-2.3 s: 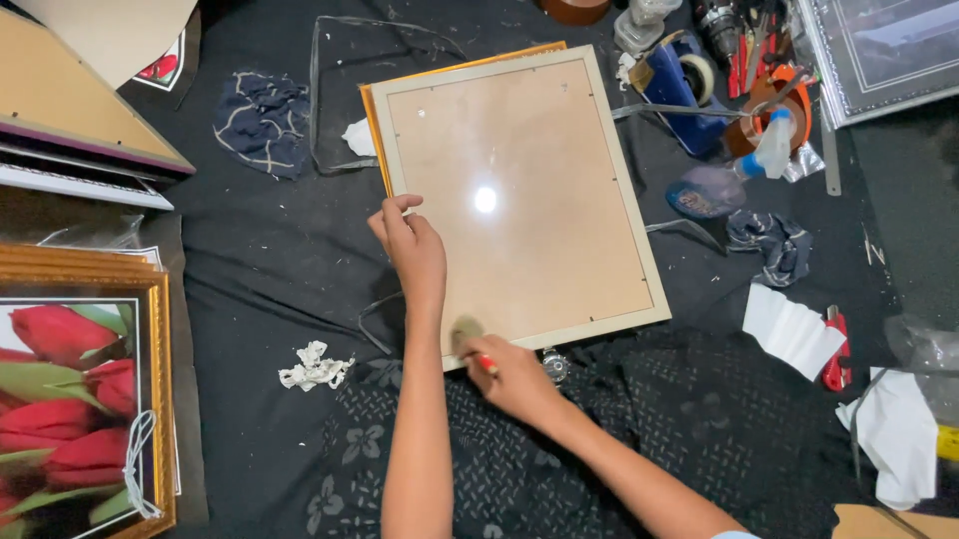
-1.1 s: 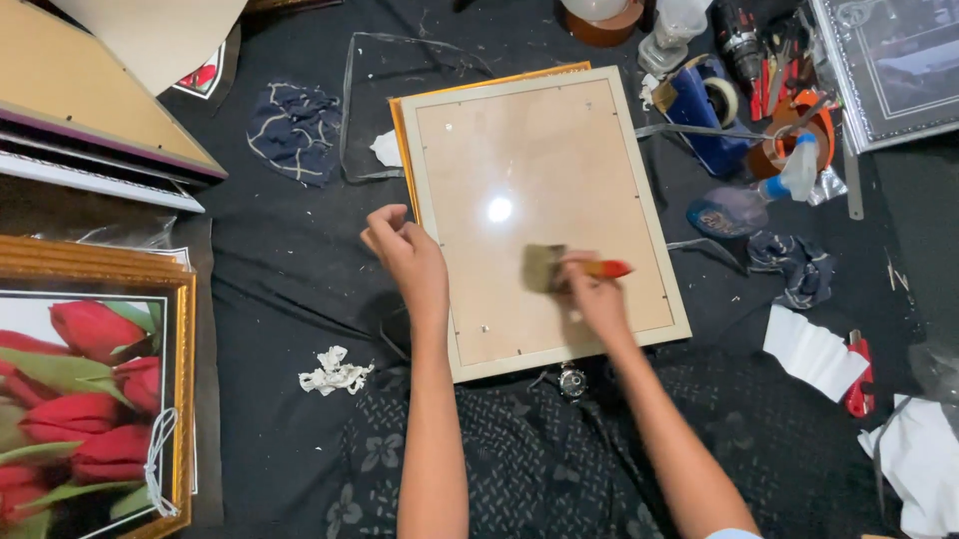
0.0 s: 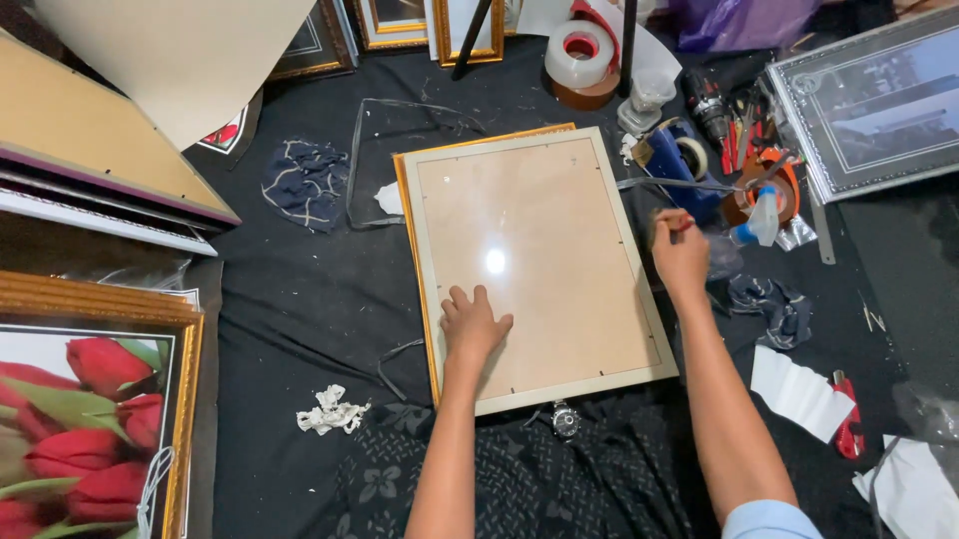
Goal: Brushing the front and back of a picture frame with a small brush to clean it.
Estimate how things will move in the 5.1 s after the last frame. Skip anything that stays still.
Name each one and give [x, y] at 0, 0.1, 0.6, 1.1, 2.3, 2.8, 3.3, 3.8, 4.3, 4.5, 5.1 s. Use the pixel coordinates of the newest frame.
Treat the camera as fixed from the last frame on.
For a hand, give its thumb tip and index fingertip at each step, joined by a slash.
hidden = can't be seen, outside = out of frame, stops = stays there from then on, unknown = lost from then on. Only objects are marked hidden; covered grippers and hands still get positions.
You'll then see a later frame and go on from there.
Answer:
small paintbrush with red-tipped handle: [673, 223] [649, 217] [443, 240] [609, 206] [412, 212] [614, 163] [408, 192] [619, 130] [446, 149] [411, 171] [473, 399]
left hand: [512, 318]/[482, 296] [512, 319]/[480, 287] [520, 333]/[478, 297] [513, 329]/[480, 285] [502, 332]/[481, 292] [511, 316]/[484, 291] [504, 307]/[476, 283] [509, 307]/[484, 288] [503, 317]/[486, 290] [469, 298]/[457, 268] [369, 270]/[363, 256]
right hand: [660, 221]/[657, 218] [647, 216]/[642, 218] [432, 245]/[441, 249] [612, 214]/[605, 204] [410, 222]/[403, 212] [617, 157]/[618, 150] [407, 209]/[399, 196] [620, 125]/[619, 121] [450, 159]/[442, 152] [419, 181]/[405, 174] [482, 416]/[457, 421]

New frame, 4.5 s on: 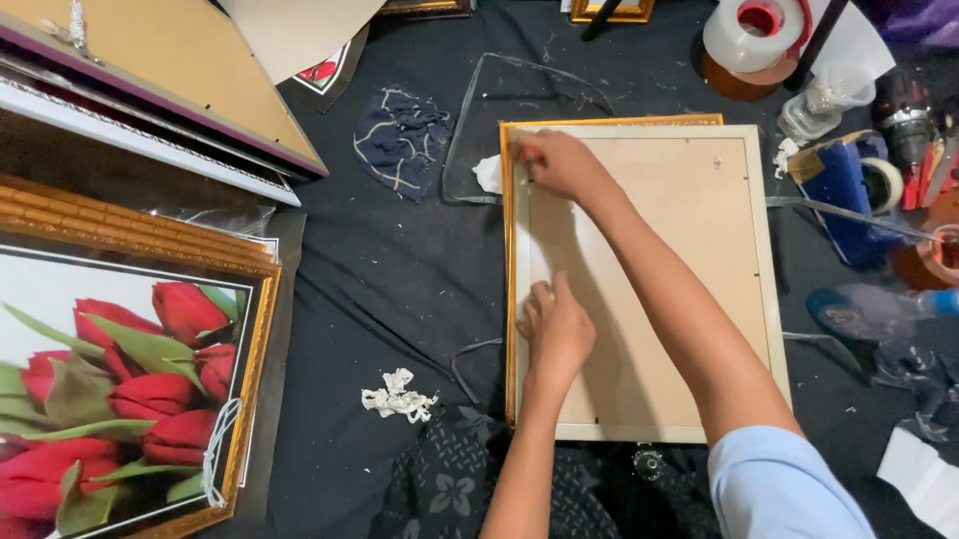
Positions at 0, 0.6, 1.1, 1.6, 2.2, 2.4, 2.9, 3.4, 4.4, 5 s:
small paintbrush with red-tipped handle: [524, 151] [564, 442] [774, 437] [647, 385] [683, 343] [750, 324] [690, 349] [643, 397] [780, 323] [676, 358]
cream picture frame with tan backing: [646, 279] [650, 289] [650, 289] [650, 289] [662, 289] [654, 282] [657, 281] [664, 283] [661, 284] [654, 281]
left hand: [571, 316]/[561, 277] [481, 282]/[477, 265] [498, 291]/[469, 278] [504, 280]/[483, 263] [584, 310]/[562, 268] [595, 333]/[587, 298] [589, 331]/[584, 290] [578, 321]/[577, 277] [596, 324]/[589, 285] [580, 329]/[576, 301]
right hand: [532, 165]/[517, 154] [572, 463]/[543, 463] [759, 444]/[753, 429] [629, 381]/[628, 379] [678, 353]/[664, 333] [748, 357]/[734, 314] [677, 347]/[664, 351] [635, 401]/[619, 391] [773, 327]/[761, 319] [671, 364]/[656, 358]

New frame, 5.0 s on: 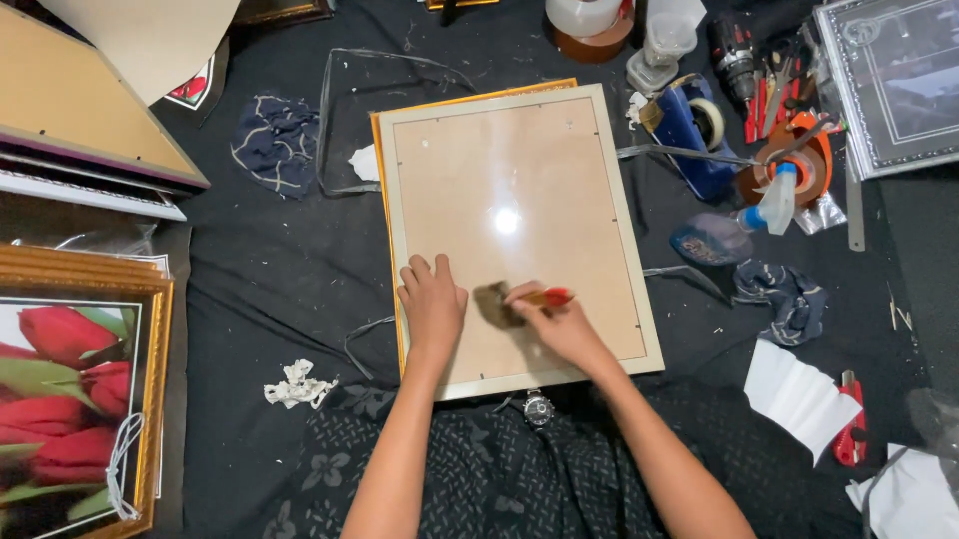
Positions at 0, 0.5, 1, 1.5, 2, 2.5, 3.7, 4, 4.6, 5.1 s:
small paintbrush with red-tipped handle: [518, 301] [539, 283] [621, 247] [583, 271] [490, 363] [630, 247] [644, 242] [518, 310] [574, 264] [423, 244]
left hand: [451, 293]/[444, 267] [449, 288]/[437, 257] [460, 298]/[456, 271] [446, 283]/[440, 256] [448, 293]/[444, 269] [458, 290]/[447, 259] [460, 296]/[458, 272] [456, 297]/[450, 257] [517, 302]/[503, 244] [420, 267]/[422, 243]
right hand: [513, 307]/[502, 304] [535, 304]/[525, 286] [617, 254]/[610, 245] [575, 276]/[564, 267] [496, 379]/[475, 375] [621, 253]/[615, 242] [638, 243]/[630, 232] [513, 317]/[506, 304] [566, 270]/[566, 255] [595, 274]/[599, 262]

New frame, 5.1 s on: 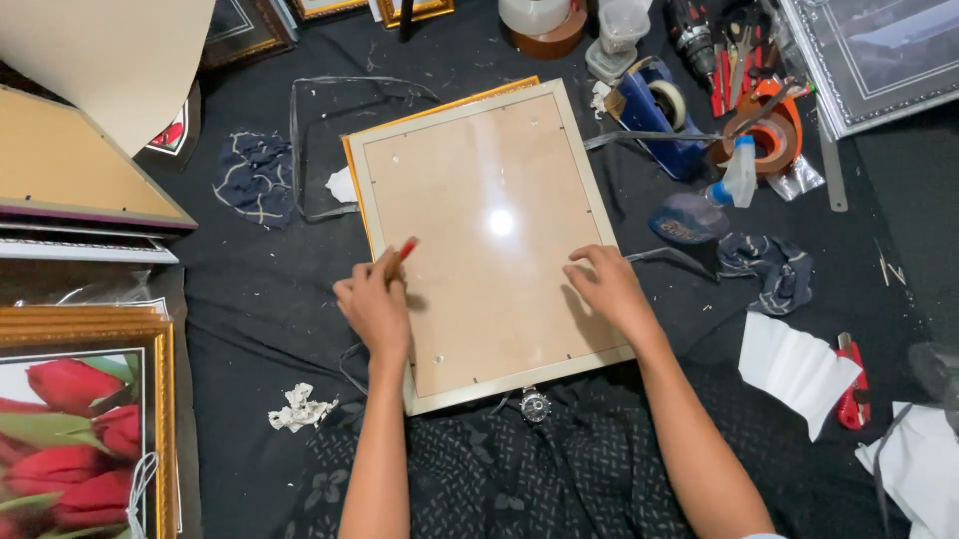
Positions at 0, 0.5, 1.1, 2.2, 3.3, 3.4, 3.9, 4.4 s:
small paintbrush with red-tipped handle: [396, 262] [502, 306] [543, 338] [495, 310] [586, 95] [570, 86] [369, 123] [488, 90]
left hand: [395, 285]/[395, 261] [533, 316]/[514, 308] [566, 360]/[553, 351] [485, 325]/[492, 299] [481, 330]/[453, 295] [474, 322]/[450, 296] [450, 311]/[438, 297] [435, 296]/[433, 293]
right hand: [566, 271]/[571, 259] [577, 282]/[590, 263] [574, 286]/[586, 263] [532, 319]/[537, 276] [571, 101]/[590, 101] [561, 87]/[574, 80] [359, 142]/[369, 134] [481, 98]/[495, 94]

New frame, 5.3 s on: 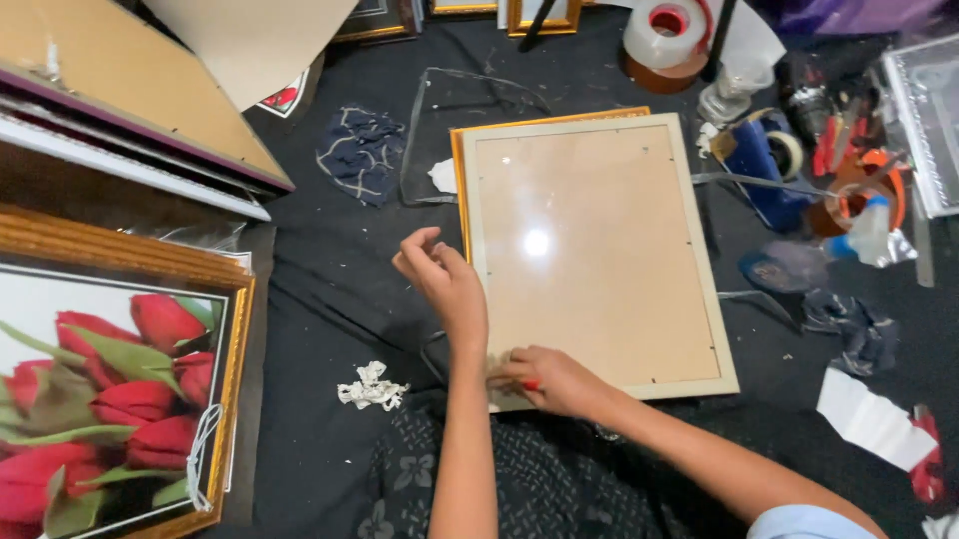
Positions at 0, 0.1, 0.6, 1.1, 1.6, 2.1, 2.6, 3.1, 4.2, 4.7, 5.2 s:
small paintbrush with red-tipped handle: [512, 383] [539, 404] [621, 396] [623, 320] [579, 334] [512, 366] [711, 380] [507, 333] [614, 100] [724, 148] [726, 299]
left hand: [440, 253]/[437, 237] [446, 253]/[447, 239] [498, 262]/[497, 239] [597, 345]/[601, 326] [577, 344]/[582, 321] [511, 386]/[502, 371] [736, 380]/[719, 378] [514, 345]/[504, 341] [611, 114]/[612, 105] [713, 172]/[730, 153] [746, 319]/[733, 308]
right hand: [516, 391]/[502, 378] [539, 413]/[520, 402] [612, 408]/[609, 388] [606, 338]/[610, 327] [676, 299]/[699, 256] [700, 290]/[699, 262] [723, 266]/[727, 257] [691, 280]/[729, 257] [687, 284]/[731, 258] [701, 291]/[724, 259] [746, 277]/[724, 270]

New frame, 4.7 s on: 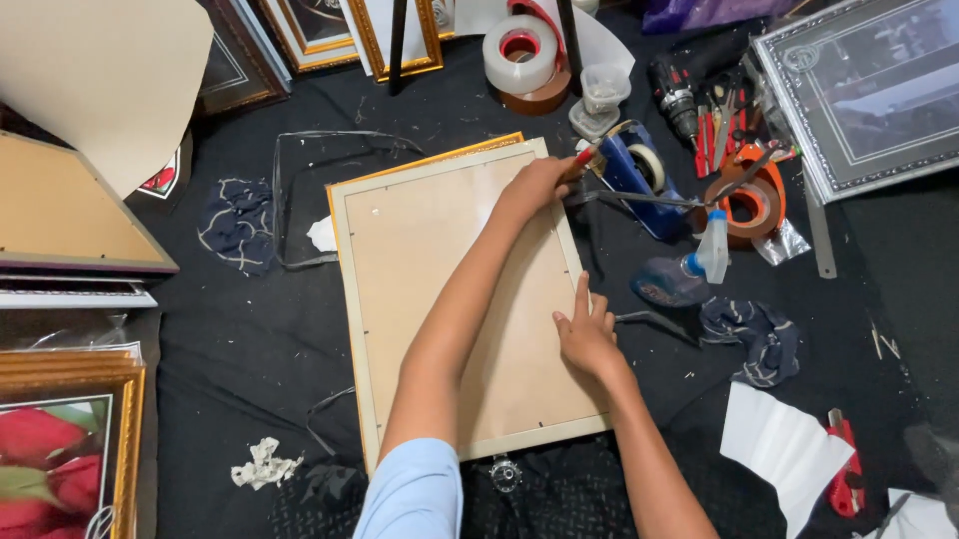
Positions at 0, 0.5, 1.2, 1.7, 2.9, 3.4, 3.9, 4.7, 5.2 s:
small paintbrush with red-tipped handle: [574, 165] [580, 321] [601, 409] [523, 434] [365, 385] [579, 370] [360, 342] [470, 305] [453, 274]
left hand: [569, 189]/[581, 168] [598, 340]/[591, 328] [608, 435]/[608, 414] [522, 448]/[517, 431] [370, 403]/[367, 387] [569, 388]/[582, 357] [367, 342]/[363, 335] [481, 304]/[475, 297] [449, 272]/[460, 265]
right hand: [560, 314]/[586, 277] [589, 299]/[579, 290] [574, 294]/[576, 292] [553, 309]/[572, 294] [540, 321]/[586, 286] [555, 286]/[581, 291] [541, 304]/[583, 289] [578, 269]/[585, 282] [579, 263]/[588, 273]

